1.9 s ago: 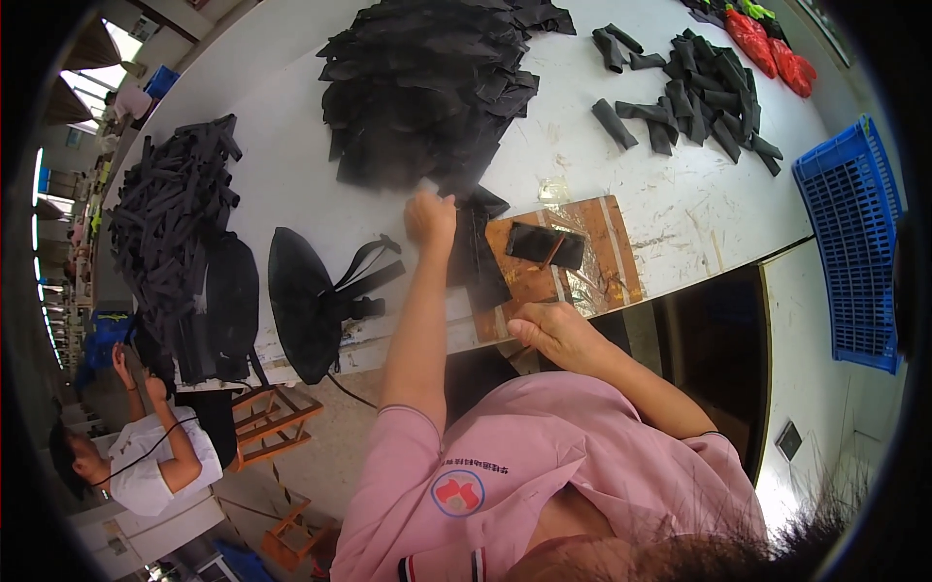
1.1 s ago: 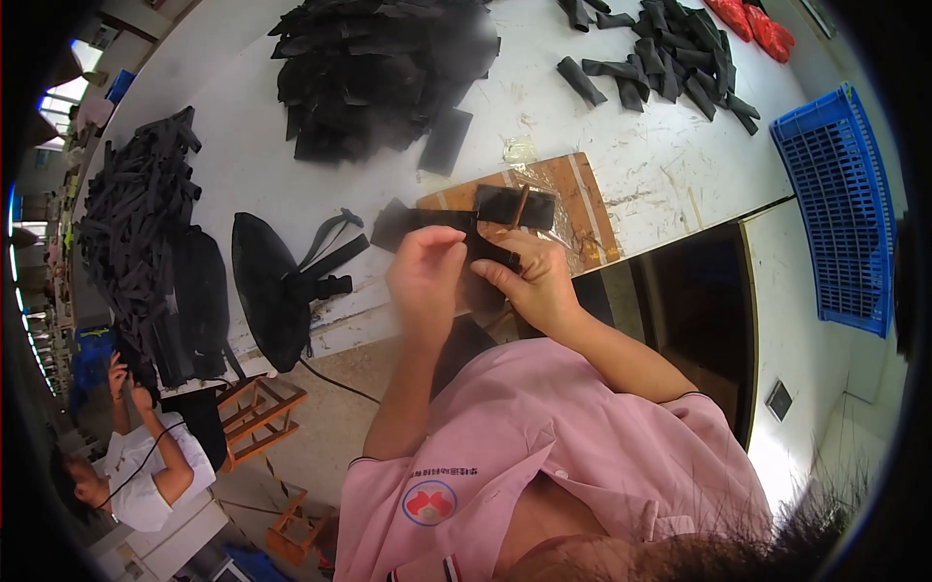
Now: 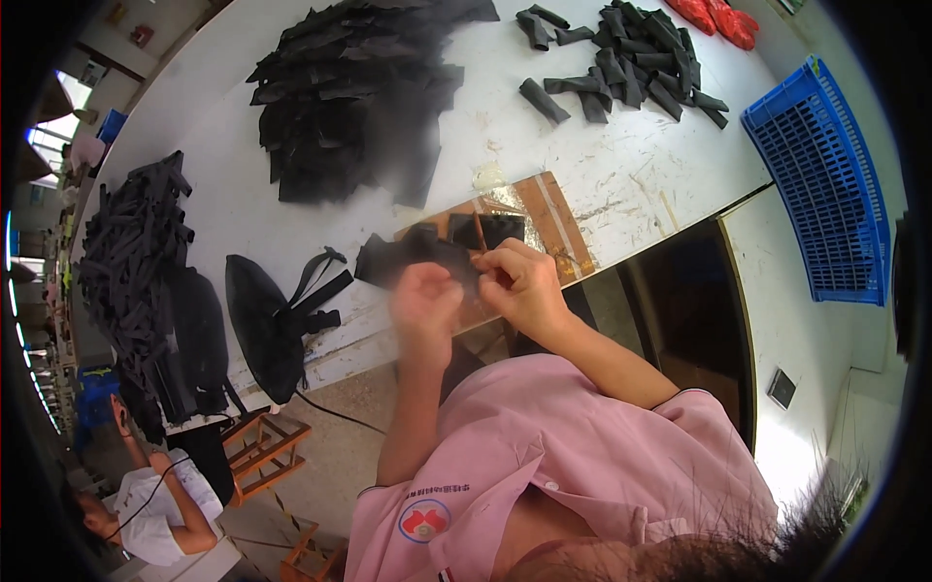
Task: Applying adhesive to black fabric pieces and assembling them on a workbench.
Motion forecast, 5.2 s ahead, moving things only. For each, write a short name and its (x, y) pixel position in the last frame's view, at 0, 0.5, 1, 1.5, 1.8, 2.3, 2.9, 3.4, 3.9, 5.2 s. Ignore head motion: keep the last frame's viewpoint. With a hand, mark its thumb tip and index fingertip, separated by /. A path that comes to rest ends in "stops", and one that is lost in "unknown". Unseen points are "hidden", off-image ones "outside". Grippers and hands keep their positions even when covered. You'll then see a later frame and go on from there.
black fabric sleeve: (466, 271) (466, 277) (480, 274) (478, 239) (444, 235) (471, 230) (483, 234) (461, 246) (461, 250) (558, 94)
black fabric sleeve: (415, 175) (415, 175) (415, 175) (415, 175) (415, 175) (415, 175) (415, 175) (415, 175) (415, 175) (464, 285)
left hand: (461, 292)/(443, 276) (447, 296)/(438, 269) (468, 273)/(463, 268) (449, 233)/(462, 215) (429, 233)/(444, 202) (455, 238)/(455, 213) (499, 239)/(487, 228) (423, 236)/(434, 223) (452, 244)/(450, 225) (473, 317)/(452, 295)
right hand: (483, 278)/(485, 270) (472, 270)/(479, 288) (492, 271)/(498, 270) (484, 214)/(490, 240) (469, 215)/(481, 237) (491, 235)/(500, 211) (484, 255)/(496, 252) (474, 258)/(500, 251) (477, 262)/(502, 254) (468, 284)/(475, 279)

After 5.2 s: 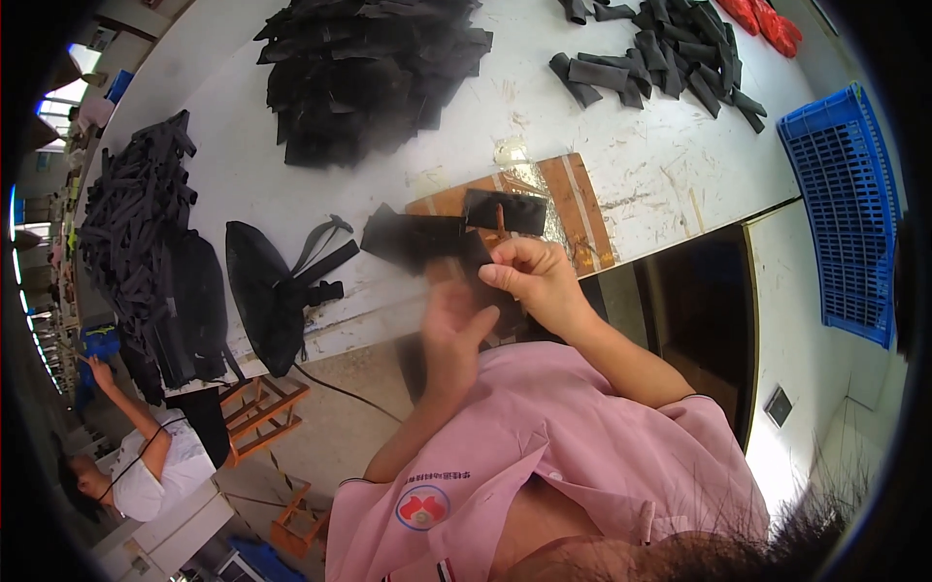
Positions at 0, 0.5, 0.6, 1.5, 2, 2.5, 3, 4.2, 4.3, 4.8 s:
black fabric sleeve: (479, 268) (496, 301) (496, 306) (482, 260) (503, 271) (507, 264) (493, 216) (490, 223) (532, 220) (481, 219)
left hand: (486, 307)/(466, 281) (478, 299)/(479, 291) (479, 304)/(478, 299) (477, 276)/(471, 259) (494, 309)/(498, 267) (477, 246)/(473, 232) (456, 207)/(479, 187) (520, 234)/(516, 217) (534, 236)/(531, 222) (447, 224)/(455, 206)
right hand: (485, 273)/(492, 267) (515, 308)/(517, 297) (514, 307)/(515, 295) (496, 273)/(495, 274) (521, 264)/(517, 274) (512, 238)/(517, 248) (501, 189)/(508, 219) (501, 244)/(515, 233) (506, 243)/(512, 236) (504, 244)/(525, 233)

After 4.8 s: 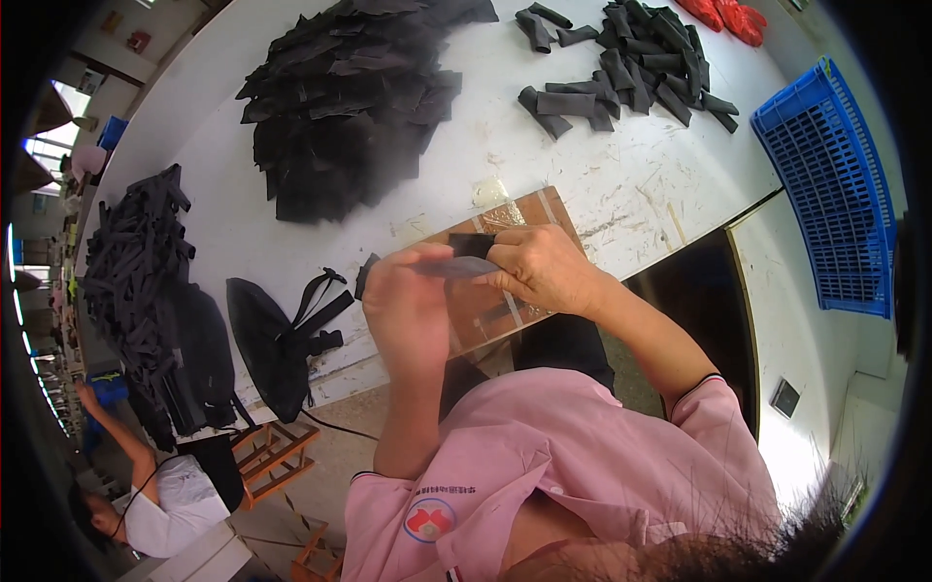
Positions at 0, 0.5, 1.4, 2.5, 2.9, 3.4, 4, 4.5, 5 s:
black fabric sleeve: (456, 266) (458, 264) (624, 89) stops
black fabric sleeve: (470, 243) (470, 243) (461, 309) (486, 304) (458, 289) (471, 296) (480, 309) (475, 269) (469, 262)
left hand: (424, 275)/(430, 257) (430, 254)/(433, 240) (450, 356)/(448, 343) (467, 338)/(462, 329) (468, 325)/(455, 309) (467, 323)/(456, 295) (466, 305)/(457, 293) (445, 263)/(462, 239) (443, 254)/(447, 231)
right hand: (484, 283)/(504, 270) (475, 280)/(499, 273) (472, 303)/(463, 303) (475, 348)/(482, 313) (485, 313)/(486, 307) (484, 297)/(491, 311) (488, 293)/(497, 294) (481, 242)/(490, 267) (471, 242)/(478, 263)

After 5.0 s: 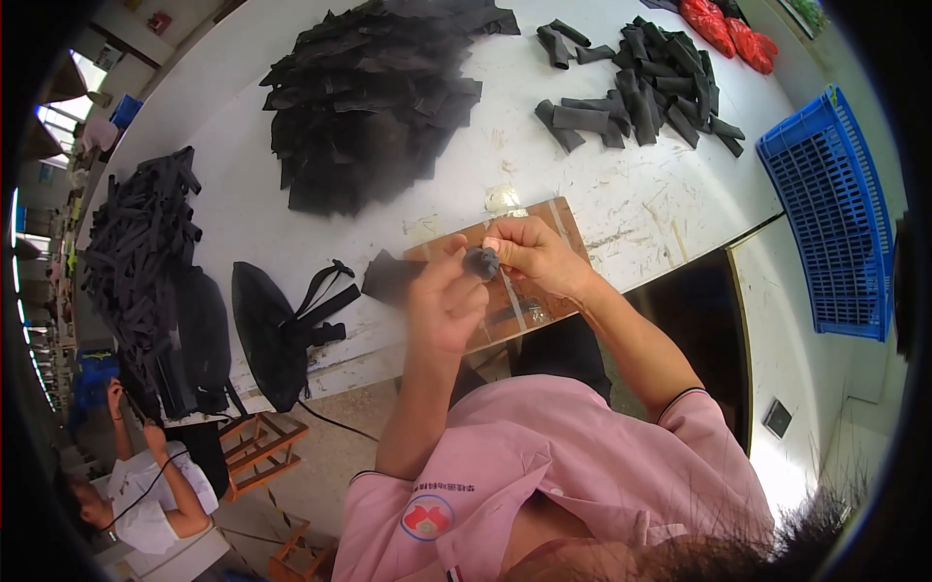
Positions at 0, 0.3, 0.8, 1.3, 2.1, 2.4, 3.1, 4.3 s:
black fabric sleeve: (481, 262) (484, 262) (484, 258) (484, 266) (484, 253) (507, 262) (498, 265) (481, 247)
left hand: (455, 253)/(461, 231) (456, 254)/(462, 237) (473, 263)/(470, 239) (481, 275)/(477, 273) (482, 268)/(483, 252) (507, 269)/(500, 251) (497, 270)/(496, 241) (469, 243)/(461, 209)
right hand: (485, 242)/(490, 263) (487, 240)/(494, 264) (489, 241)/(492, 264) (491, 284)/(511, 269) (492, 283)/(512, 275) (492, 280)/(510, 268) (493, 279)/(504, 277) (502, 288)/(505, 269)

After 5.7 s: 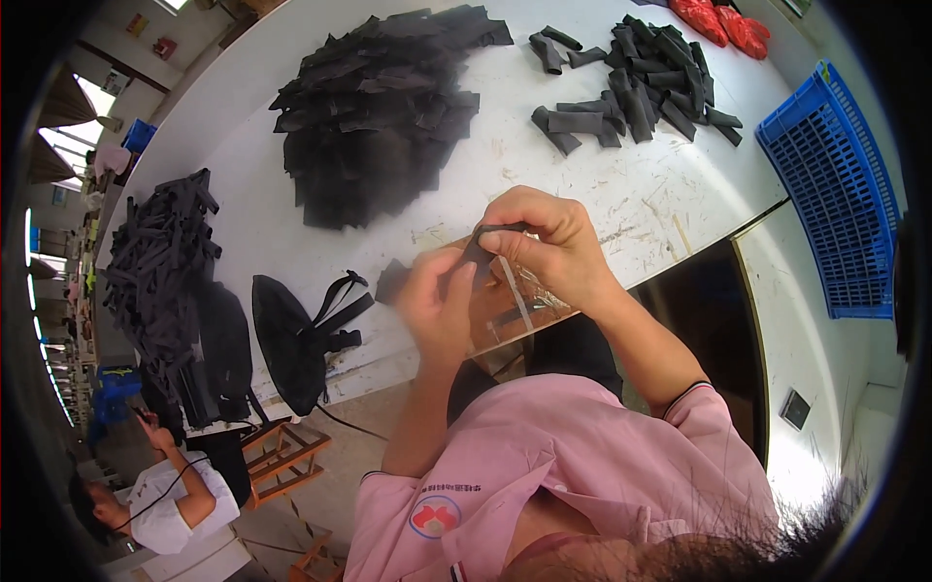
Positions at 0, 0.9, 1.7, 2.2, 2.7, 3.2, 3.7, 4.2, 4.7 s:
black fabric sleeve: (479, 247) (528, 264) (548, 294) (586, 122) stops
black fabric sleeve: (412, 290) (412, 290) (412, 290) (412, 290) (435, 303) (436, 311) (428, 311) (447, 299) (471, 319)
left hand: (469, 268)/(463, 254) (503, 285)/(498, 269) (485, 306)/(480, 304) (432, 311)/(427, 310) (423, 342)/(420, 326) (438, 326)/(440, 323) (448, 325)/(437, 320) (452, 326)/(447, 308) (474, 313)/(471, 302)
right hand: (488, 250)/(484, 234) (527, 284)/(527, 262) (535, 268)/(541, 265) (507, 304)/(508, 308) (452, 297)/(445, 302) (461, 300)/(458, 310) (473, 316)/(469, 308) (475, 314)/(475, 318) (505, 307)/(508, 319)

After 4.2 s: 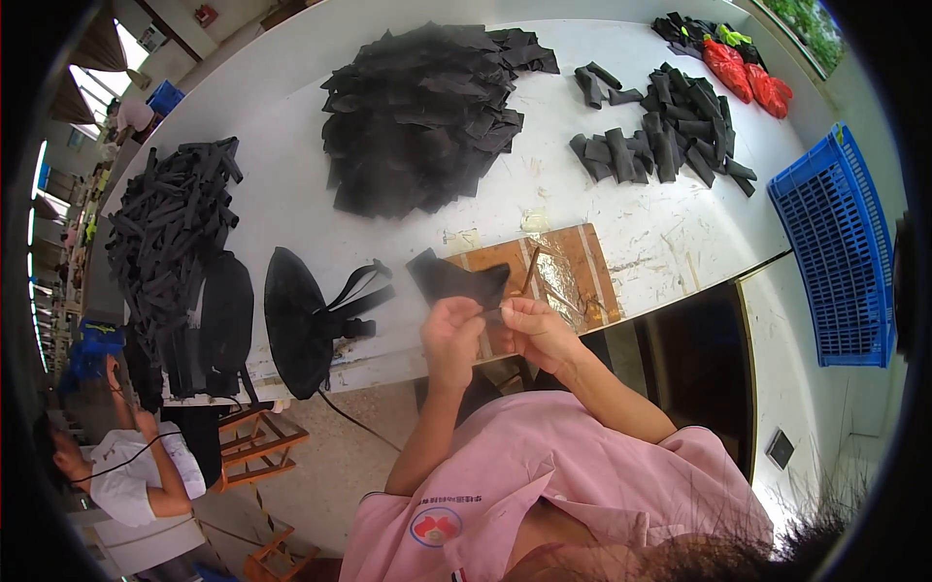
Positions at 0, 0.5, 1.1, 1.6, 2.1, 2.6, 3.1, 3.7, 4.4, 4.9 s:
black fabric sleeve: (489, 288) (527, 304) (516, 267) (523, 272) (513, 269) (537, 261) (541, 261) (513, 270) hidden hidden
black fabric sleeve: (438, 276) (438, 276) (438, 276) (438, 276) (438, 276) (438, 276) (438, 276) (438, 276) (417, 266) (459, 296)
left hand: (476, 324)/(473, 305) (511, 307)/(510, 296) (497, 267)/(506, 244) (507, 271)/(506, 254) (507, 272)/(511, 265) (542, 268)/(541, 254) (538, 259)/(534, 250) (484, 263)/(490, 253) (375, 257)/(364, 260) (421, 316)/(434, 299)
right hand: (501, 313)/(500, 318) (544, 303)/(542, 317) (532, 244)/(535, 268) (530, 252)/(534, 276) (525, 286)/(536, 273) (524, 289)/(531, 285) (522, 291)/(527, 286) (519, 291)/(540, 289) (493, 336)/(504, 347) (461, 317)/(463, 307)

